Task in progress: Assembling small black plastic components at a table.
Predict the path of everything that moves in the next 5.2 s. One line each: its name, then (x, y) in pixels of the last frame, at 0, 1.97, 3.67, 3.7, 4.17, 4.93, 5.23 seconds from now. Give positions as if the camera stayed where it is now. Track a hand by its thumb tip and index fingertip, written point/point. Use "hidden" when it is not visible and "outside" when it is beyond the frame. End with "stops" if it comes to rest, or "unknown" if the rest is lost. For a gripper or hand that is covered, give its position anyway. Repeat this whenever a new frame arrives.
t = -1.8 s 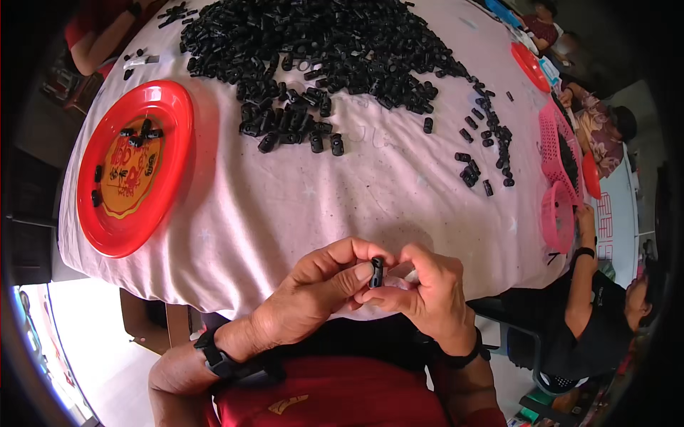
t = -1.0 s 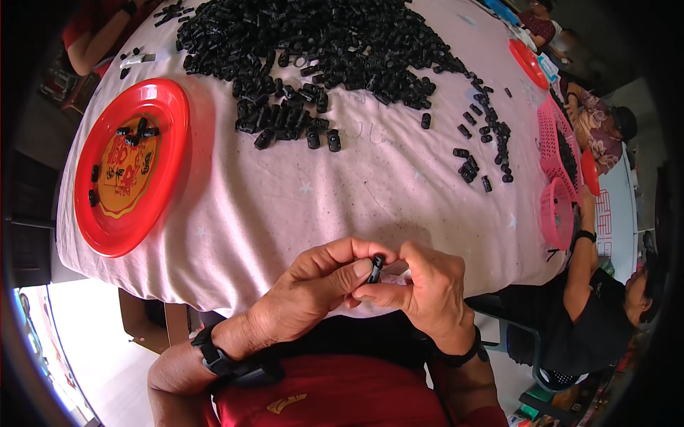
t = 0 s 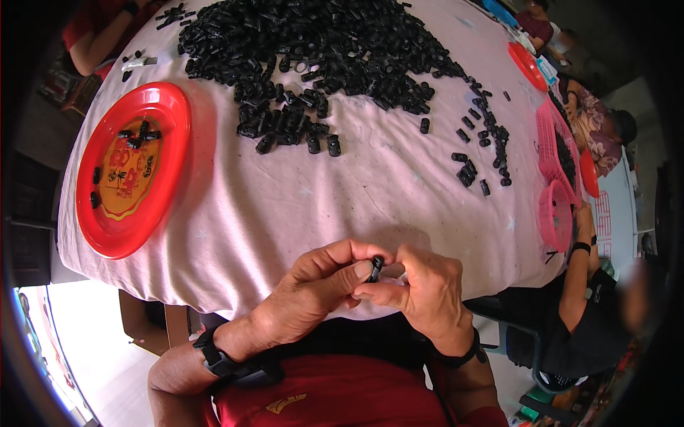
small black plastic component: (374, 269) (138, 157) stops
small black plastic component: (333, 145) (344, 154) (383, 257) (384, 257) (385, 258) (374, 260) (375, 261)
small blade with white wrapped handle: (395, 273) (415, 274) (424, 272) (424, 272) (423, 273) (403, 271) (399, 268)
left hand: (369, 268)/(387, 261) (334, 166)/(338, 150) (372, 252)/(381, 247) (372, 252)/(381, 246) (373, 258)/(390, 255) (365, 256)/(381, 252) (367, 258)/(382, 254)
right hand: (357, 293)/(397, 269) (380, 264)/(391, 258) (387, 269)/(387, 237) (386, 270)/(386, 237) (387, 265)/(383, 235) (359, 285)/(392, 263) (356, 286)/(394, 263)

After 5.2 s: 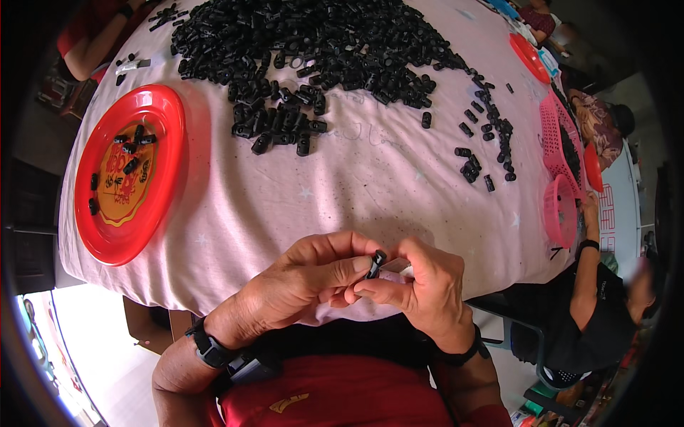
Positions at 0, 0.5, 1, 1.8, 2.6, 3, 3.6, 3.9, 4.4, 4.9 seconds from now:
small blade with white wrapped handle: (401, 269) (398, 267) (398, 267) (397, 267) (419, 284) (418, 288) (401, 319) (406, 277) (397, 272) (395, 270)

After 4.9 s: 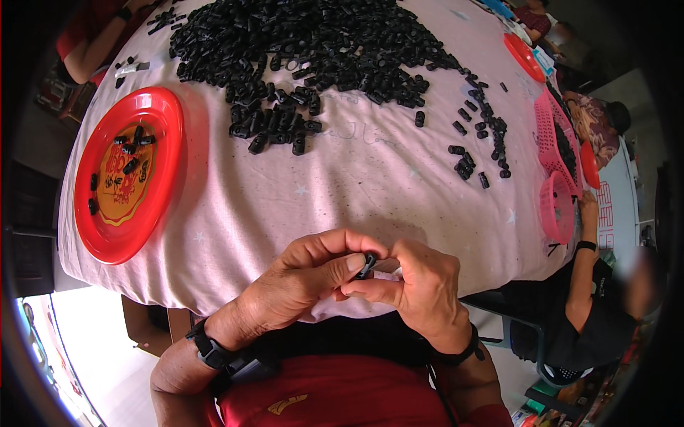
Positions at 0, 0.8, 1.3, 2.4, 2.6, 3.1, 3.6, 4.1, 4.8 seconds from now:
small black plastic component: (367, 266) (366, 265) (366, 262) (365, 264) (371, 250) (365, 253) (364, 254) stops
small blade with white wrapped handle: (391, 267) (389, 265) (388, 266) (416, 274) (422, 268) (416, 282) (393, 310) (396, 319) (401, 276)
left hand: (362, 256)/(383, 250) (363, 255)/(381, 251) (362, 254)/(380, 249) (358, 255)/(370, 243) (351, 250)/(367, 234) (350, 243)/(370, 237) (354, 249)/(375, 241) stops
right hand: (351, 289)/(388, 259) (350, 288)/(388, 260) (346, 290)/(388, 264) (374, 270)/(374, 249) (379, 261)/(386, 244) (370, 277)/(382, 257) (368, 273)/(374, 249) (373, 276)/(373, 262) (355, 288)/(388, 269)

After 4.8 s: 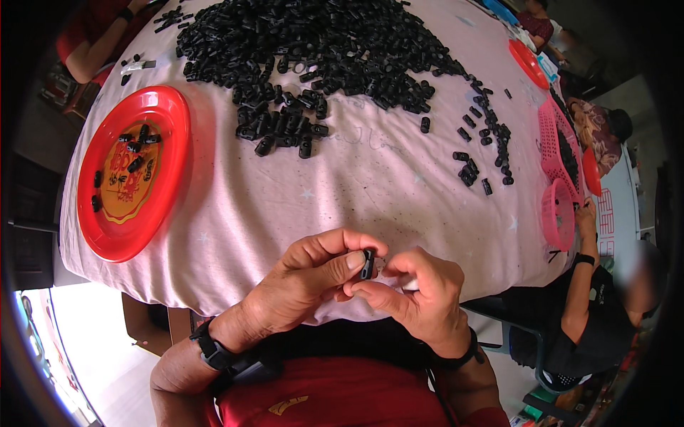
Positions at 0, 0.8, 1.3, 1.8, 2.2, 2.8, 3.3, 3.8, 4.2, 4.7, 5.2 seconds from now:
small black plastic component: (368, 264) (371, 272) (371, 271) (234, 159) (138, 134) (144, 131) stops
small black plastic component: (264, 145) (264, 145) (264, 145) (264, 145) (264, 145) (300, 160) (384, 252) (382, 251) (393, 246) (392, 250) (388, 250)
small blade with white wrapped handle: (404, 281) (396, 275) (394, 273) (397, 275) (393, 272) (394, 272) (426, 280) (425, 284) (441, 276) stops
left hand: (360, 255)/(382, 250) (367, 265)/(388, 257) (368, 266)/(387, 258) (225, 157)/(243, 149) (150, 147)/(141, 132) (300, 176)/(296, 154) (380, 253)/(386, 237) (379, 246)/(389, 233) (377, 245)/(384, 241) (379, 250)/(385, 251) (373, 241)/(384, 243)
right hand: (358, 292)/(392, 274) (350, 298)/(395, 271) (351, 297)/(391, 272) (362, 288)/(397, 277) (359, 281)/(388, 275) (363, 282)/(389, 270) (379, 277)/(401, 235) (380, 272)/(395, 236) (401, 259)/(407, 235) (394, 260)/(400, 238) (398, 258)/(401, 245)

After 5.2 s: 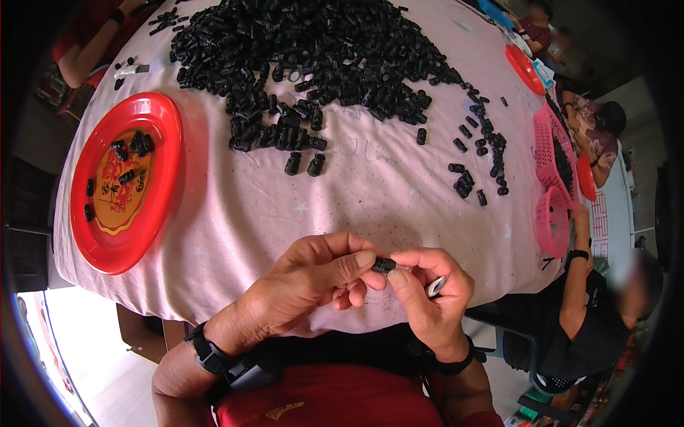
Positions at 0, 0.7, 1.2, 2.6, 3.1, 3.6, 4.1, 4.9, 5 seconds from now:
small black plastic component: (384, 265) (377, 269) (379, 268) (373, 282) stops
small blade with white wrapped handle: (435, 286) (419, 307) (430, 303) (399, 283) (396, 281) stops
left hand: (369, 257)/(380, 258) (375, 266)/(390, 254) (367, 261)/(382, 255) (367, 275)/(384, 265) stops
right hand: (394, 272)/(397, 260) (378, 283)/(386, 265) (387, 283)/(394, 264) (354, 307)/(388, 278) (353, 303)/(394, 279) (354, 303)/(396, 278) stops

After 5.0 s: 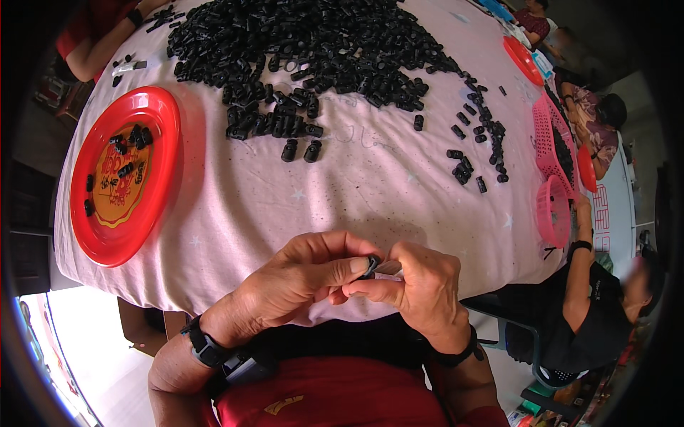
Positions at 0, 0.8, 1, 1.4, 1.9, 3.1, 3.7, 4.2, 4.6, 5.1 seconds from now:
small black plastic component: (370, 267) (369, 266) (370, 266) (369, 266) (370, 266) (370, 270) (363, 270) (371, 252) (364, 265) (366, 267)
small blade with white wrapped handle: (390, 268) (389, 267) (389, 267) (389, 268) (389, 269) (388, 272) (413, 281) (422, 281) (403, 278) (392, 270)
left hand: (361, 263)/(375, 255) (363, 262)/(377, 256) (364, 261)/(376, 257) (364, 261)/(376, 255) (364, 261)/(377, 255) (363, 266)/(376, 261) (360, 263)/(373, 256) (351, 251)/(370, 242) (354, 256)/(371, 253) (357, 260)/(383, 250)
right hand: (350, 293)/(397, 269) (350, 289)/(398, 272) (350, 287)/(398, 274) (349, 291)/(398, 274) (349, 288)/(399, 276) (348, 294)/(403, 278) (361, 289)/(385, 257) (377, 268)/(390, 252) (355, 292)/(390, 268) (346, 296)/(390, 268)

